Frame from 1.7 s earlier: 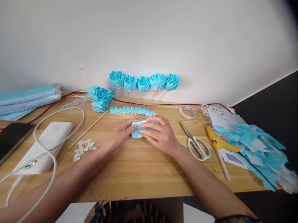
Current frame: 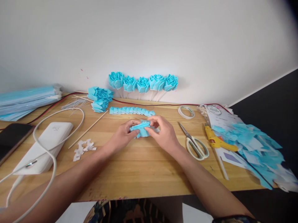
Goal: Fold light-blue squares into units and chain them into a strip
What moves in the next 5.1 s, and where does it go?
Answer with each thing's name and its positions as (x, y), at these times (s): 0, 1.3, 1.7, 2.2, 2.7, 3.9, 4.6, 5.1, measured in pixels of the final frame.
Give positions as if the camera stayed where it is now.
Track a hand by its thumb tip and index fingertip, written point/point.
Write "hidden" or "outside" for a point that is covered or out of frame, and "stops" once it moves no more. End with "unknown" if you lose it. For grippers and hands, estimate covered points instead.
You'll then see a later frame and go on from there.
stack of light-blue squares: (141, 128) (131, 118) (134, 120) (148, 150) (147, 152) (145, 145) (148, 132) (146, 128)
light-blue square: hidden (150, 126) (147, 125) (148, 124) (150, 122) (156, 117) (147, 122) (146, 118)
left hand: (143, 130)/(143, 127) (131, 116)/(131, 118) (133, 118)/(134, 121) (149, 146)/(149, 148) (145, 147)/(146, 151) (147, 140)/(146, 144) (146, 131)/(147, 134) (143, 129)/(145, 130)
right hand: (148, 128)/(147, 119) (158, 121)/(157, 122) (151, 130)/(148, 129) (154, 125)/(153, 128) (157, 122)/(156, 125) (163, 116)/(163, 120) (153, 125)/(157, 122) (153, 125)/(150, 121)

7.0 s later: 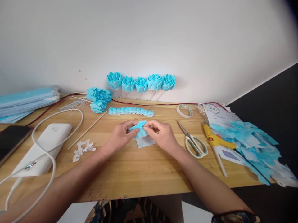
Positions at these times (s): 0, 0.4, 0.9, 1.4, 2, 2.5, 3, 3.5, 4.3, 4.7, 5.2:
stack of light-blue squares: (140, 129) (141, 131) (138, 126) (141, 131) (140, 133) (132, 121) (145, 135) (143, 131) (136, 133) (143, 133) (138, 127)
light-blue square: (145, 141) (145, 141) (145, 141) (145, 141) (145, 141) (145, 137) (147, 117) (149, 124) (148, 127) (146, 126) (135, 154)
left hand: (141, 130)/(142, 128) (142, 131)/(143, 128) (137, 125)/(139, 126) (141, 132)/(143, 130) (141, 130)/(140, 132) (131, 119)/(129, 124) (143, 132)/(144, 135) (139, 130)/(141, 131) (135, 130)/(137, 132) (139, 131)/(140, 133) (136, 126)/(139, 125)
right hand: (145, 129)/(144, 128) (147, 128)/(143, 125) (150, 123)/(146, 120) (144, 128)/(142, 126) (146, 127)/(142, 127) (147, 131)/(146, 132) (152, 120)/(149, 114) (152, 122)/(149, 121) (150, 123)/(149, 116) (150, 123)/(147, 121) (141, 145)/(137, 146)

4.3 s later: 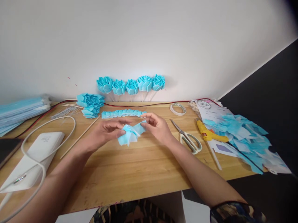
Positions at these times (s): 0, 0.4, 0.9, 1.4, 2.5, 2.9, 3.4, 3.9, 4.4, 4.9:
stack of light-blue squares: (128, 135) (136, 134) (131, 129) (133, 132) (134, 129) (133, 129) (132, 129) (131, 128) (130, 135) (130, 136)
light-blue square: (139, 128) (138, 127) (126, 156) hidden hidden hidden hidden hidden hidden hidden
left hand: (126, 132)/(129, 134) (132, 133)/(133, 135) (129, 128)/(132, 127) (132, 128)/(136, 128) (132, 130)/(130, 125) (128, 126)/(127, 118) (131, 130)/(130, 128) (131, 128)/(130, 127) (127, 124)/(130, 131) (129, 126)/(129, 132)
right hand: (142, 124)/(141, 117) (142, 123)/(140, 122) (133, 147)/(130, 148) (137, 129)/(135, 129) (139, 128)/(138, 128) (139, 129)/(139, 128) (138, 130)/(138, 127) (140, 127)/(139, 127) (139, 131)/(136, 131) (136, 132)/(132, 125)

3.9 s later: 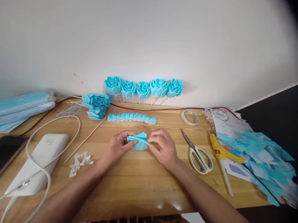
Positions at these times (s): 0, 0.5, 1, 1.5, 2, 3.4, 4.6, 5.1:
stack of light-blue squares: (139, 141) (137, 149) (137, 150) (138, 145) (140, 146) (143, 140) (142, 143) (141, 145)
left hand: (139, 141)/(137, 138) (135, 137)/(137, 143) (137, 140)/(136, 143) (139, 146)/(138, 142) (139, 146)/(140, 142) (133, 134)/(138, 132) (140, 145)/(139, 145) (139, 145)/(137, 146)
right hand: (149, 141)/(148, 142) (148, 145)/(145, 147) (144, 145)/(140, 137) (145, 143)/(142, 135) (142, 146)/(142, 138) (149, 138)/(149, 139) (147, 140)/(146, 141) (144, 146)/(143, 140)

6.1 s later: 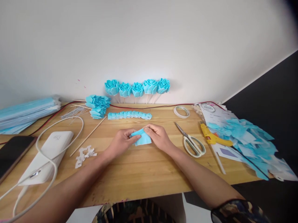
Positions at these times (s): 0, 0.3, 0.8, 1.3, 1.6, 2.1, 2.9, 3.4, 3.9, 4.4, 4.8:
stack of light-blue squares: (142, 137) (142, 137) (140, 132) (142, 130) (144, 131) (141, 136) (139, 137) (142, 133) (139, 132) (139, 133) (141, 131)
left hand: (141, 136)/(138, 141) (142, 135)/(139, 141) (140, 132)/(138, 137) (139, 130)/(136, 137) (136, 127)/(140, 130) (141, 133)/(140, 137) (140, 134)/(140, 135) (137, 130)/(137, 137) (139, 132)/(139, 131) (136, 138)/(139, 123) (141, 136)/(138, 122)
right hand: (145, 128)/(144, 134) (140, 133)/(143, 133) (148, 126)/(143, 129) (148, 126)/(149, 128) (149, 125)/(150, 129) (143, 132)/(143, 132) (142, 131)/(143, 132) (146, 128)/(147, 130) (140, 135)/(140, 127) (141, 137)/(137, 131) (141, 133)/(141, 132)

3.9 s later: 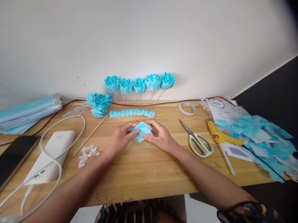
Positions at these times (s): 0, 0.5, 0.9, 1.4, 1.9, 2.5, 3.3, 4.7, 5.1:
left hand: (142, 131)/(141, 131) (139, 137)/(141, 122) (143, 136)/(141, 120) (142, 133)/(141, 121) (141, 131)/(142, 133) (137, 126)/(142, 132) (137, 125)/(139, 133) (142, 130)/(144, 130) (140, 130)/(142, 133)
right hand: (143, 135)/(143, 126) (144, 136)/(140, 130) (144, 132)/(144, 131) (147, 128)/(145, 127) (146, 129)/(145, 123) (148, 128)/(149, 128) (145, 131)/(144, 128) (145, 129)/(144, 129) (145, 129)/(146, 129)

